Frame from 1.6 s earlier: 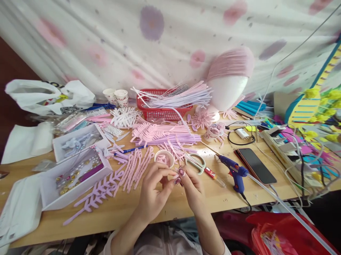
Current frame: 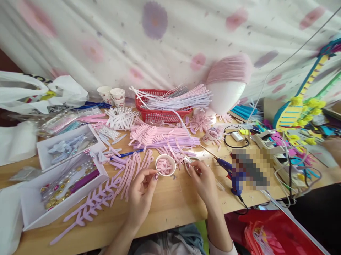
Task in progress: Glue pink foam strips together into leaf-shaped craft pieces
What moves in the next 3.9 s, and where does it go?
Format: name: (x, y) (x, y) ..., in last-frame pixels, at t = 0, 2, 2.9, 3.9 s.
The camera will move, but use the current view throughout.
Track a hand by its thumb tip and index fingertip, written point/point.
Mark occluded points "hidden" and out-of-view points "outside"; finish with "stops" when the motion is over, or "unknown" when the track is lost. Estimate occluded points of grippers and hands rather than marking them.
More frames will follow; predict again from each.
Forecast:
short pink craft strip: (188, 164) (189, 181) hidden hidden
short pink craft strip: (176, 206) (176, 206) (202, 213) (192, 211)
right hand: (188, 164)/(189, 171) (198, 185)/(200, 196) (194, 221)/(184, 209) (181, 201)/(184, 204)

